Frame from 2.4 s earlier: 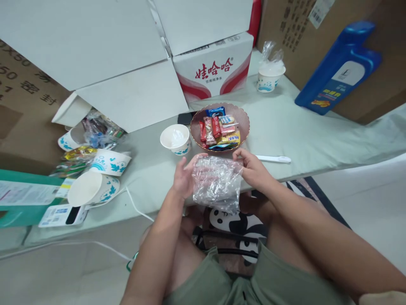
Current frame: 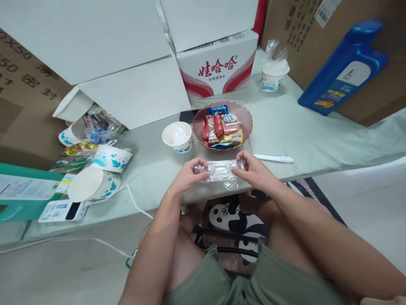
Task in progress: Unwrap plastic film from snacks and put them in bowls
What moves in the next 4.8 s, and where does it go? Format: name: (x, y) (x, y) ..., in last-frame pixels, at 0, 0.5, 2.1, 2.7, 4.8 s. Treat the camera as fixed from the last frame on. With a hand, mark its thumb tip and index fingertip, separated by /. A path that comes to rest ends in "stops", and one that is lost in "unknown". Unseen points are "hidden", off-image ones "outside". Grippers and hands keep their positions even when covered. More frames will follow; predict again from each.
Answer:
clear plastic film: (222, 171) (222, 178) (172, 130) (184, 132) hidden
left hand: (211, 172)/(206, 170) (201, 166)/(199, 154) (171, 139)/(170, 136) (182, 129)/(183, 128) (138, 137)/(121, 137)
right hand: (232, 169)/(236, 164) (228, 183)/(231, 185) (199, 188)/(199, 191) (199, 184)/(198, 188) (197, 189)/(192, 193)

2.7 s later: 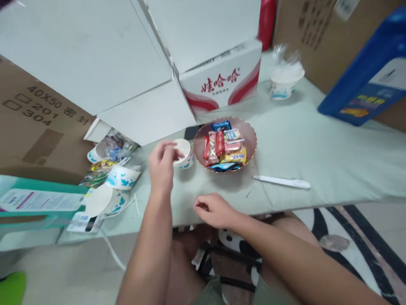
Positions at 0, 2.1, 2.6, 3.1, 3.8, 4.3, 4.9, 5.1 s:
clear plastic film: hidden hidden hidden (97, 123) (227, 169) (200, 172) (211, 186) (220, 187)
small biscuit packet with blue and white label: hidden hidden hidden (95, 125) (228, 170) (200, 173) (211, 186) (220, 187)
white utility knife: (282, 181) (282, 181) (282, 181) (282, 181) (282, 181) (272, 176) (234, 181) (242, 180)
left hand: (177, 151)/(178, 149) (143, 154)/(128, 156) unknown
right hand: (197, 207)/(195, 211) (195, 211)/(189, 215) (195, 210)/(188, 213) (193, 214)/(188, 217) (226, 179)/(228, 163) (274, 177)/(273, 164) (217, 190)/(226, 176) (221, 185)/(232, 180)

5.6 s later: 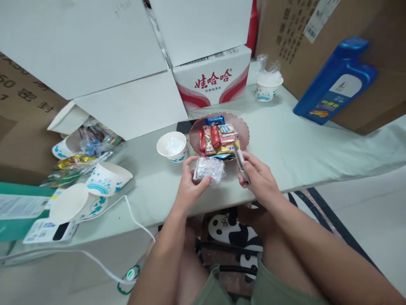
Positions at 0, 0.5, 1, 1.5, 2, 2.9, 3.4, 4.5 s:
clear plastic film: (209, 169) (211, 172) (219, 188) (213, 187) (199, 181) (203, 184) (220, 179) (222, 177)
small biscuit packet with blue and white label: (209, 169) (211, 172) (219, 188) (213, 187) (214, 188) (211, 191) (213, 180) (227, 177)
white utility knife: (240, 163) (231, 175) (267, 166) (280, 162) stops
left hand: (211, 174)/(199, 158) (212, 179)/(203, 160) (219, 195)/(215, 180) (209, 184)/(210, 187) (180, 174)/(179, 174) (197, 174)/(190, 173) (188, 175)/(182, 171) (203, 184)/(205, 186)
right hand: (243, 160)/(236, 157) (231, 176)/(230, 178) (269, 167)/(268, 167) (241, 179)/(237, 180) (224, 191)/(214, 178) (225, 186)/(219, 186) (264, 165)/(259, 164) (247, 163)/(244, 163)

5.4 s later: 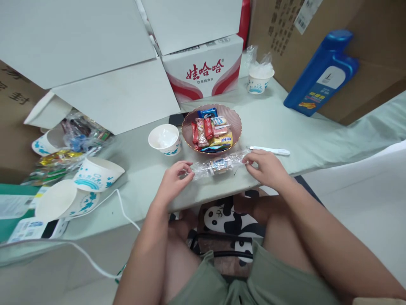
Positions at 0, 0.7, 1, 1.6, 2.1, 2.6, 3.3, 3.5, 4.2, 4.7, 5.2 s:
clear plastic film: (217, 165) (206, 167) (198, 167) (203, 185) (198, 180) (201, 173) (193, 185) (188, 184) (199, 176) (204, 174) (203, 180)
small biscuit packet with blue and white label: (220, 164) (218, 167) (220, 170) (217, 167) (215, 169) (226, 164) (217, 125) stops
left hand: (194, 172)/(190, 175) (186, 162)/(185, 165) (182, 165)/(181, 169) (193, 176)/(185, 173) (190, 170)/(197, 171) (179, 171)/(177, 174) (172, 173)/(170, 177) (165, 175)/(165, 178) (162, 168)/(162, 169) (177, 162)/(171, 160) (180, 179)/(174, 160)
right hand: (248, 165)/(241, 165) (228, 172)/(220, 170) (221, 174)/(217, 165) (227, 178)/(233, 185) (216, 179)/(207, 165) (229, 168)/(223, 152) (216, 132)/(211, 118) (213, 187)/(208, 162) (227, 175)/(223, 170) (236, 158)/(231, 158) (241, 157)/(241, 149)

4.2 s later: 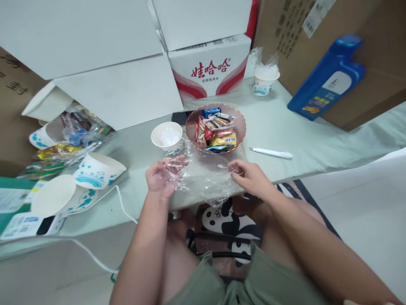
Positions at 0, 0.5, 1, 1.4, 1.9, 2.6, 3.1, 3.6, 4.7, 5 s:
clear plastic film: (203, 175) (207, 174) (207, 179) (204, 172) (205, 174) (218, 176) (216, 177) (218, 177) (223, 174) (226, 172)
left hand: (166, 166)/(166, 167) (180, 160)/(174, 158) (184, 178)/(178, 158) (181, 171)/(171, 153) (177, 176)/(171, 160) (203, 200)/(206, 182) (188, 183)/(181, 182) (191, 176)/(177, 177) (197, 170)/(192, 166) (202, 169)/(199, 157)
right hand: (231, 175)/(227, 170) (240, 159)/(234, 158) (246, 158)/(245, 150) (243, 182)/(236, 168) (229, 192)/(227, 198) (247, 195)/(250, 198) (255, 189)/(259, 189) (250, 161)/(249, 158) (254, 173)/(256, 169) (263, 168)/(254, 167)

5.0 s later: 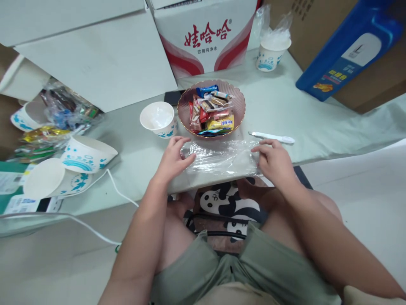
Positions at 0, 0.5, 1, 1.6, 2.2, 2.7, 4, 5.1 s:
clear plastic film: (221, 158) (228, 154) (214, 179) (218, 165) (228, 149) (218, 153) (216, 165) (206, 167)
left hand: (194, 154)/(192, 141) (197, 154)/(196, 142) (212, 172)/(209, 153) (197, 161)/(191, 152) (208, 176)/(209, 158) (207, 175)/(212, 160) (202, 163)/(202, 159) (208, 170)/(212, 160)
right hand: (260, 154)/(251, 153) (218, 180)/(207, 166) (227, 183)/(223, 190) (238, 193)/(251, 140) (240, 176)/(235, 159) (231, 178)/(223, 163) (228, 160)/(228, 158) (215, 169)/(209, 166)

